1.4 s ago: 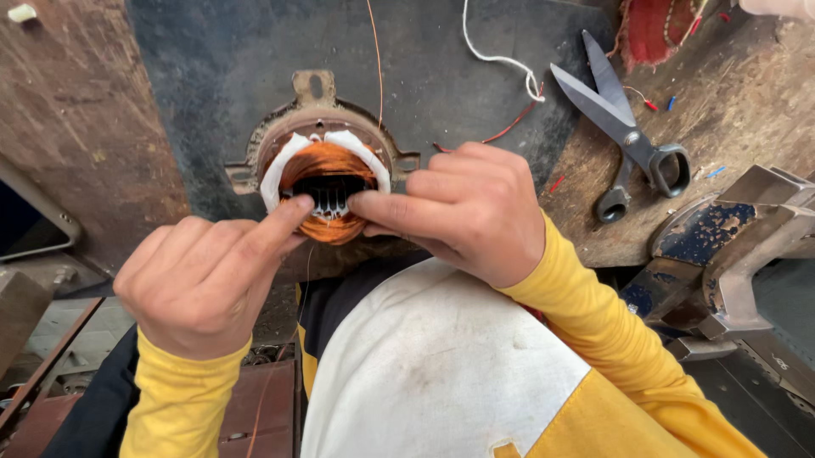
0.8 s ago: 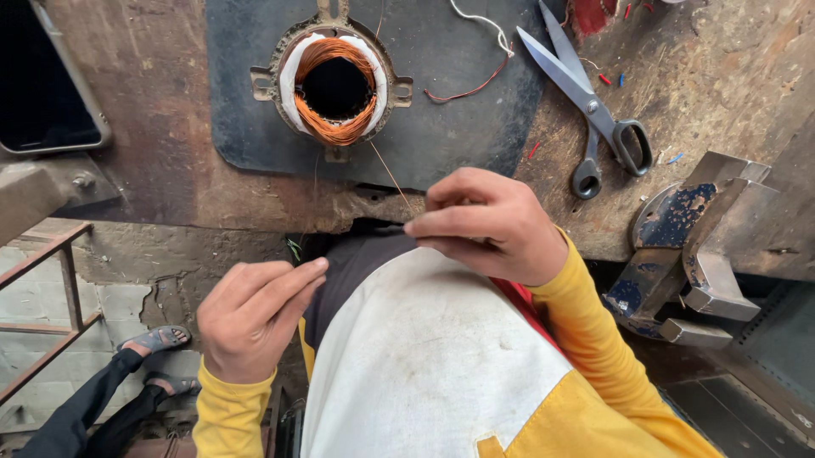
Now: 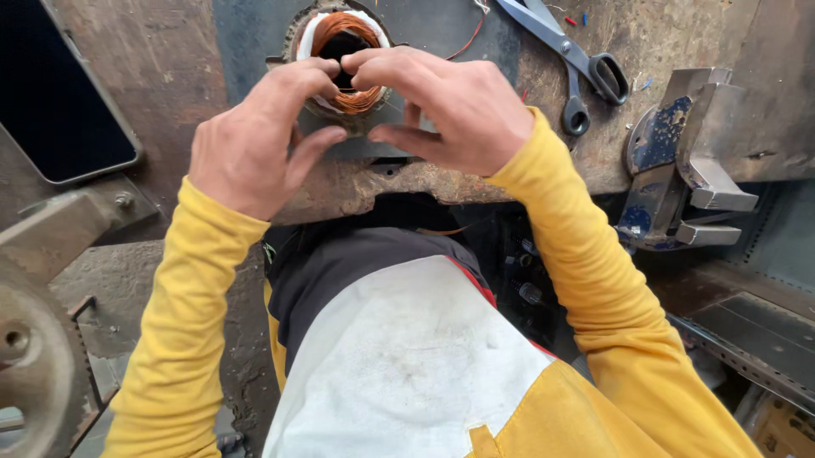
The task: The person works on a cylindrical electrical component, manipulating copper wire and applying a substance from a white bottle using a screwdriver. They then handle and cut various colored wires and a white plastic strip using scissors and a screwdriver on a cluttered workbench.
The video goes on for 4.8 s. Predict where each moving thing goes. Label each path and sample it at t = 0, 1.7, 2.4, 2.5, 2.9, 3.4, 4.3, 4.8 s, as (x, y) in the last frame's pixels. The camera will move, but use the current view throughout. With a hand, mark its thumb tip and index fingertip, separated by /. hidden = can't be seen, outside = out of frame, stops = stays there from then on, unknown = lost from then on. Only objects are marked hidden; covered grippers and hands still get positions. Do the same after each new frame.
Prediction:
left hand: (345, 129)/(329, 77) outside (323, 30)/(328, 9) (321, 31)/outside (325, 36)/(323, 2) (320, 37)/(308, 3) (339, 104)/(332, 91) (339, 112)/(329, 92)
right hand: (381, 135)/(362, 78) outside (359, 31)/(361, 11) (355, 32)/(357, 11) (348, 28)/(355, 11) (342, 24)/outside (362, 106)/(359, 84) (356, 107)/(347, 84)

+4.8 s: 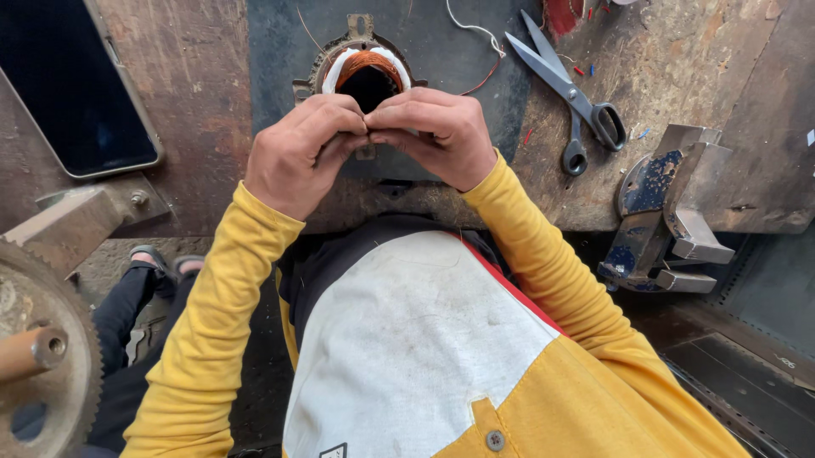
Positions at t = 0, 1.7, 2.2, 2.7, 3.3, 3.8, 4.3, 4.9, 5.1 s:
motor stator with copper windings: (364, 87) hidden hidden (373, 126) (363, 82) (364, 81) (377, 74) (379, 84) (389, 89)

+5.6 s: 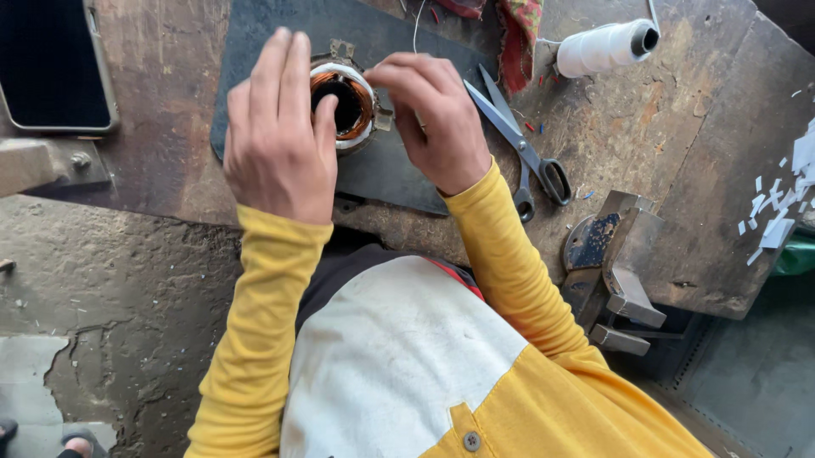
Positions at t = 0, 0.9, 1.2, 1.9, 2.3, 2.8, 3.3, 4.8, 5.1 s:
motor stator with copper windings: (337, 104) (329, 103) (317, 107) (310, 103) (314, 105) (314, 108) (325, 109) (330, 109) (333, 114)
left hand: (330, 107)/(307, 61) (314, 146)/(320, 125) (300, 139)/(320, 118) (335, 143)/(324, 135) (339, 150)/(328, 129) (299, 108)/(258, 71) (317, 103)/(306, 67) (323, 174)/(265, 107) (314, 163)/(267, 117)
right hand: (400, 104)/(377, 77) (341, 152)/(334, 123) (380, 116)/(356, 89) (356, 143)/(335, 125) (366, 156)/(332, 118) (339, 91)/(320, 40) (342, 100)/(331, 63) (370, 84)/(353, 21) (405, 113)/(388, 69)

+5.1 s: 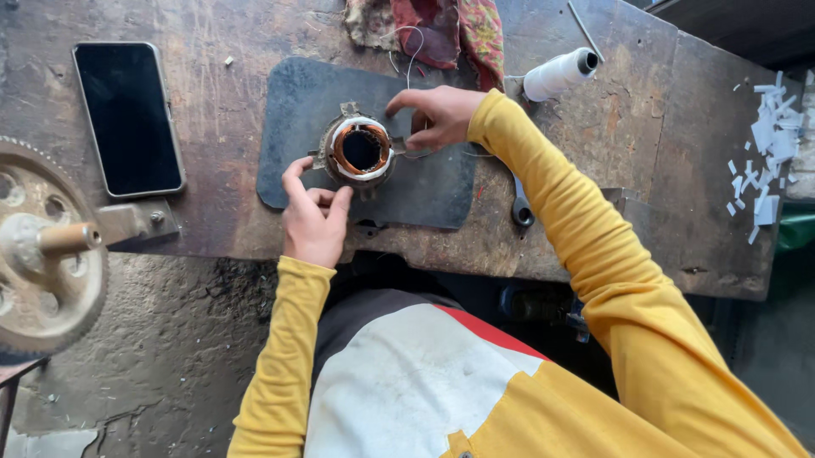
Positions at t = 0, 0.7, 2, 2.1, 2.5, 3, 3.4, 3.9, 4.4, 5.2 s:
motor stator with copper windings: (358, 150) (374, 144) (374, 144) (374, 144) (377, 150) (382, 147) (382, 147) (382, 147) (370, 162) (373, 158)
left hand: (347, 190)/(307, 159) (198, 236)/(187, 191) (321, 133)/(309, 114) (304, 157)/(287, 116) (358, 198)/(332, 133) (384, 212)/(402, 215) (328, 280)/(351, 268) (356, 104)/(384, 88) (348, 191)/(342, 200) (401, 291)/(403, 285)

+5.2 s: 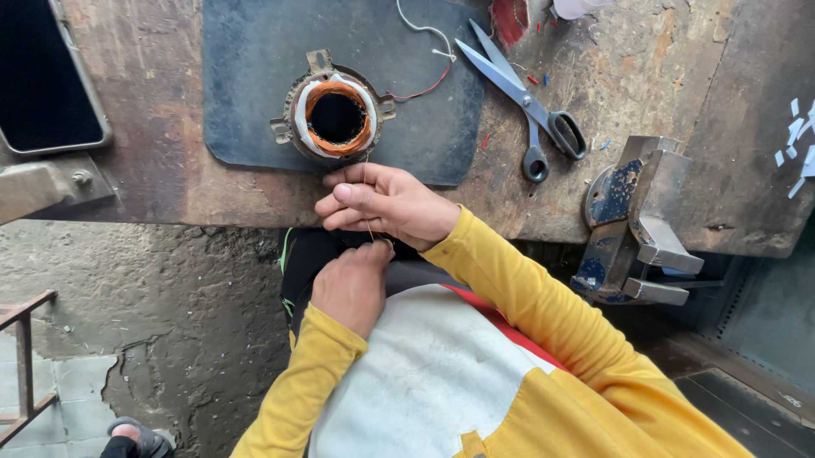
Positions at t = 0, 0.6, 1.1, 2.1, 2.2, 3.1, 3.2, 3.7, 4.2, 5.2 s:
left hand: (380, 263)/(383, 256) (290, 79)/(274, 26) (371, 194)/(382, 170) (286, 131)/(314, 110) (283, 125)/(319, 100) (297, 173)/(310, 147) (298, 171)/(311, 143) (361, 165)/(376, 146) (372, 160)/(369, 139) (364, 149)/(360, 136)
right hand: (352, 183)/(334, 182) (383, 191)/(384, 184) (430, 214)/(423, 212) (359, 173)/(347, 190) (361, 171)/(348, 189) (389, 180)/(381, 190) (390, 183)/(383, 191) (393, 178)/(396, 165) (390, 160)/(387, 153) (371, 160)/(373, 151)

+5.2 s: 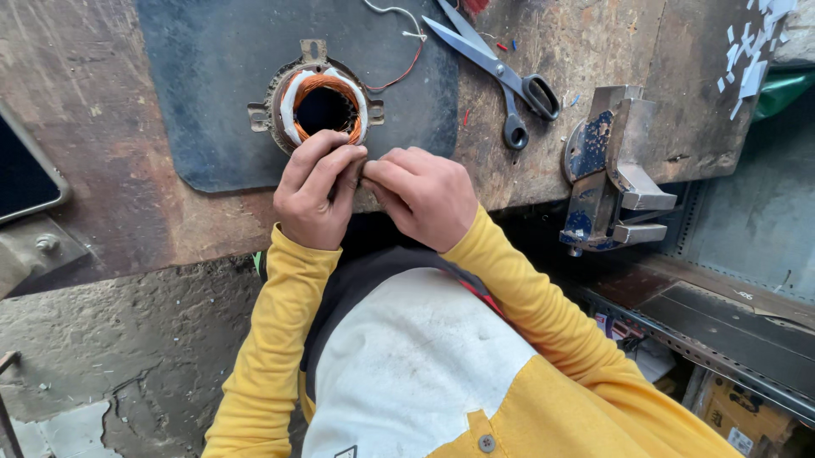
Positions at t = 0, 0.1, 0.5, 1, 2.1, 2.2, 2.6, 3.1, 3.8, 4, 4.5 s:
left hand: (360, 157)/(356, 146) (358, 155)/(355, 144) (358, 177)/(353, 162) (312, 154)/(306, 130) (352, 168)/(357, 155) (351, 169)/(359, 155) (352, 165)/(359, 152) (350, 166)/(355, 151) (341, 180)/(345, 165) (307, 287)/(277, 285) outside
right hand: (373, 169)/(375, 160) (376, 160)/(378, 151) (389, 139)/(379, 104) (358, 157)/(338, 142) (388, 159)/(372, 157) (390, 161)/(379, 144) (383, 173)/(385, 162) (378, 161)/(371, 159) (389, 173)/(375, 213) (337, 286)/(335, 282) outside

